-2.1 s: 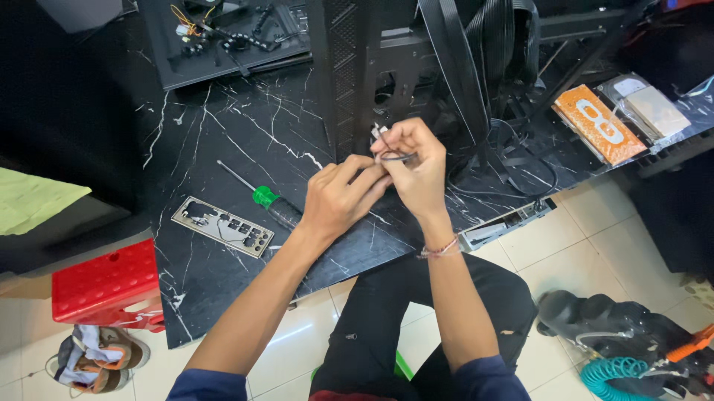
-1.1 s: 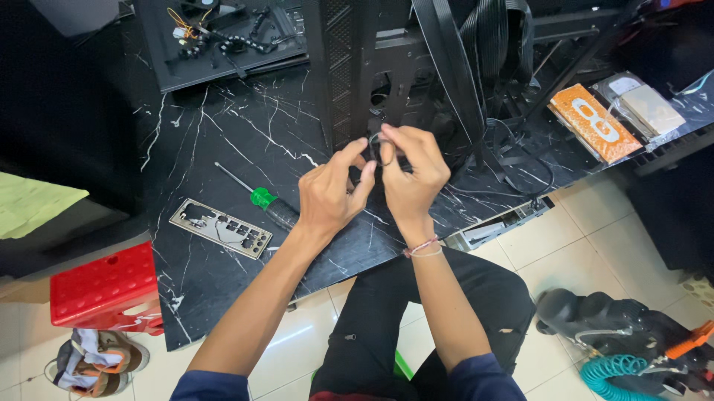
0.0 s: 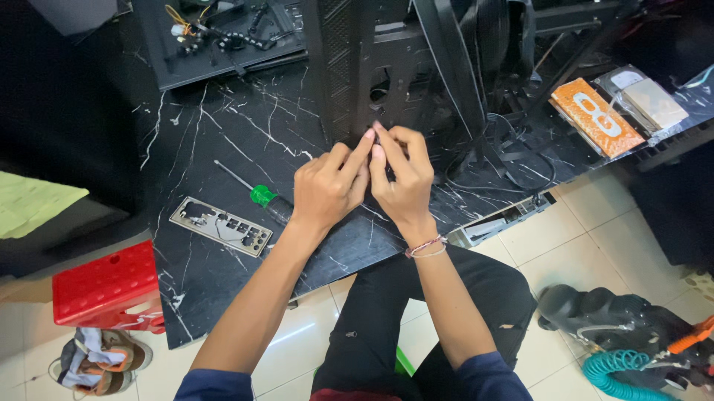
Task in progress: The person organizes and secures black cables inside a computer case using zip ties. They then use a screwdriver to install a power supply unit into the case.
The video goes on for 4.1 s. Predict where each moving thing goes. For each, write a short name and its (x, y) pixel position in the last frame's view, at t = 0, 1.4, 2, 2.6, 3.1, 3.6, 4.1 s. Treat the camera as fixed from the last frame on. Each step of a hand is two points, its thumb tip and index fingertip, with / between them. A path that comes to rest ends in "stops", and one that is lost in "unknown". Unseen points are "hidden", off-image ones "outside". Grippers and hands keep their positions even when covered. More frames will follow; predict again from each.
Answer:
bundle of flat black cables: (452, 67) (452, 67) (452, 67) (478, 91) (478, 115) (441, 112) (396, 121)
left hand: (359, 156)/(372, 137) (359, 165)/(376, 129) (400, 181)/(394, 163) (402, 201)/(392, 193) (440, 311)/(421, 291) (471, 156)/(453, 122) (440, 165)/(438, 174)
right hand: (379, 143)/(377, 124) (375, 150)/(374, 141) (439, 144)/(462, 113) (459, 150)/(466, 144) (453, 146)/(534, 104) (452, 176)/(471, 166) (412, 231)/(470, 152)

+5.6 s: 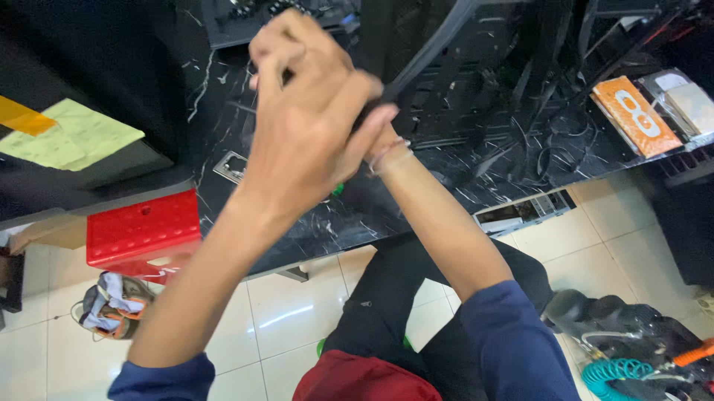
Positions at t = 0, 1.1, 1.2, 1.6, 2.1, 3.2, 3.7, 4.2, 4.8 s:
black computer case: (491, 67) (491, 67) (491, 67) (491, 67) (491, 67) (486, 37) (558, 38) (613, 39) (628, 24)
bundle of flat black cables: (418, 65) (408, 83) (408, 88) (427, 58) (327, 21) stops
left hand: (392, 102)/(373, 93) (299, 123)/(313, 108) (312, 133)/(321, 109) (319, 165)/(319, 110) (538, 153)/(502, 103) (493, 167)/(459, 94) (481, 141)/(477, 62) (478, 118)/(446, 42) (566, 133)/(578, 99)
right hand: (250, 80)/(260, 69) (316, 129)/(327, 75) (317, 136)/(328, 95) (377, 160)/(379, 154) (543, 170)/(566, 148) (580, 77)/(583, 77) (595, 105)/(599, 102) (554, 135)/(551, 122) (641, 81)/(672, 62)

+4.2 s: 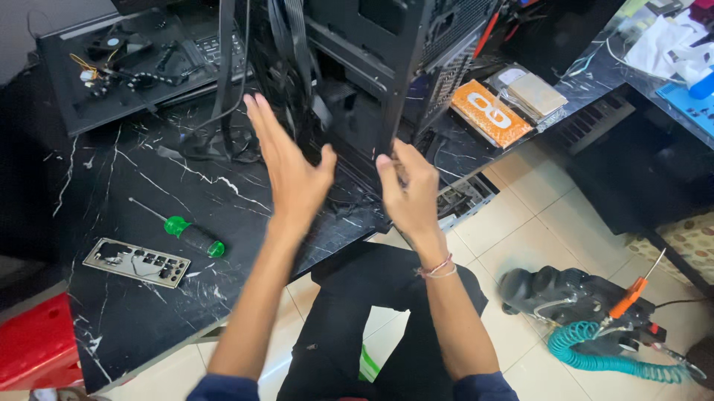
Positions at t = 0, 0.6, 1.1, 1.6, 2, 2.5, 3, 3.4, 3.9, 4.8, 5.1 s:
black computer case: (374, 72) (380, 58) (335, 79) (281, 77) (283, 70) (233, 71) (259, 75) (270, 75) (284, 69) (293, 89) (290, 87)
green-handled screwdriver: (177, 226) (177, 226) (177, 226) (177, 226) (177, 226) (177, 226) (177, 226) (177, 226) (187, 239) (172, 207) (188, 218)
left hand: (328, 150)/(259, 94) (386, 154)/(378, 125) (291, 163)/(273, 134) (229, 142)/(206, 112) (208, 124)/(182, 88) (229, 189)/(226, 166) (231, 198)/(235, 184) (193, 196)/(178, 195) (188, 218)/(170, 202) (158, 183)/(168, 165) (201, 192)/(202, 174)
right hand: (382, 156)/(377, 144) (442, 92)/(467, 69) (395, 130)/(401, 110) (357, 154)/(352, 146) (300, 173)/(301, 163) (279, 93)/(278, 74) (188, 47)/outside (198, 54)/outside (197, 68)/outside (213, 54)/(234, 6) (220, 54)/(247, 9)

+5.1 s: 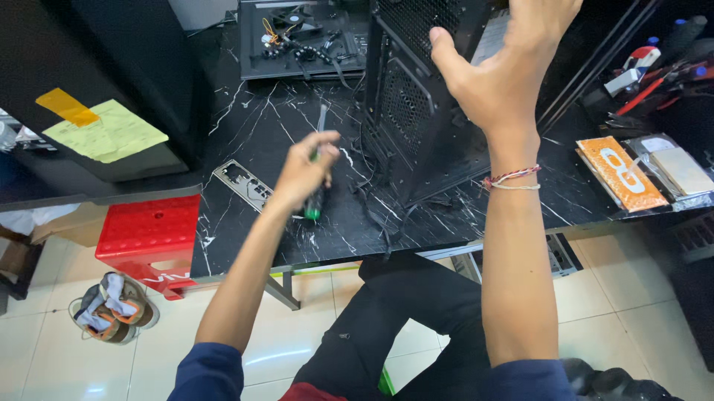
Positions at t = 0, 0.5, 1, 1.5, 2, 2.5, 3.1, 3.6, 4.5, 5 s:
black computer case: (480, 72) (479, 69) (484, 81) (481, 87) (485, 91) (468, 95) (452, 109) (438, 123) (436, 110) (440, 121)
green-handled screwdriver: (317, 167) (361, 156) (322, 152) (287, 103) (359, 160) (339, 141) (355, 182) (357, 215) (319, 206) (327, 203)
left hand: (337, 148)/(340, 135) (372, 191)/(374, 157) (331, 158)/(330, 148) (305, 117)/(293, 98) (371, 184)/(369, 176) (368, 128)/(361, 110) (376, 160)/(381, 157) (374, 191)/(376, 183) (333, 194)/(309, 152) (333, 199)/(321, 147)
right hand: (439, 29)/outside (407, 159)/(426, 148) (453, 173)/(448, 180) (447, 171)/(444, 183) (459, 172)/(446, 192) (456, 163)/(474, 190) (463, 175)/(494, 200) (444, 173)/(473, 186) (431, 179)/(462, 176) (437, 183)/(464, 181)

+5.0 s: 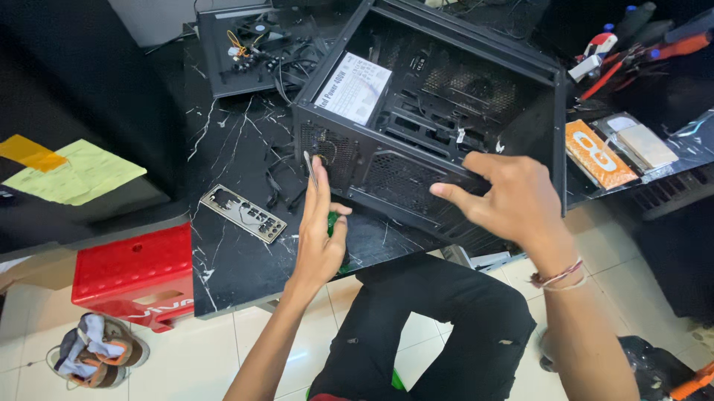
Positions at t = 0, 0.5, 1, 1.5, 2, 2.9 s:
green-handled screwdriver: (332, 222) (299, 212) (295, 212) (324, 230) (332, 242) (317, 246)
left hand: (337, 216)/(320, 166) (317, 203)/(295, 177) (304, 201)/(313, 188) (339, 229)/(340, 203) (347, 238)/(340, 212) (315, 222)/(333, 216)
right hand: (440, 190)/(466, 185) (395, 104)/(411, 114) (341, 93)/(346, 74) (345, 102)/(347, 80) (341, 109)/(344, 85) (340, 110)/(343, 87)

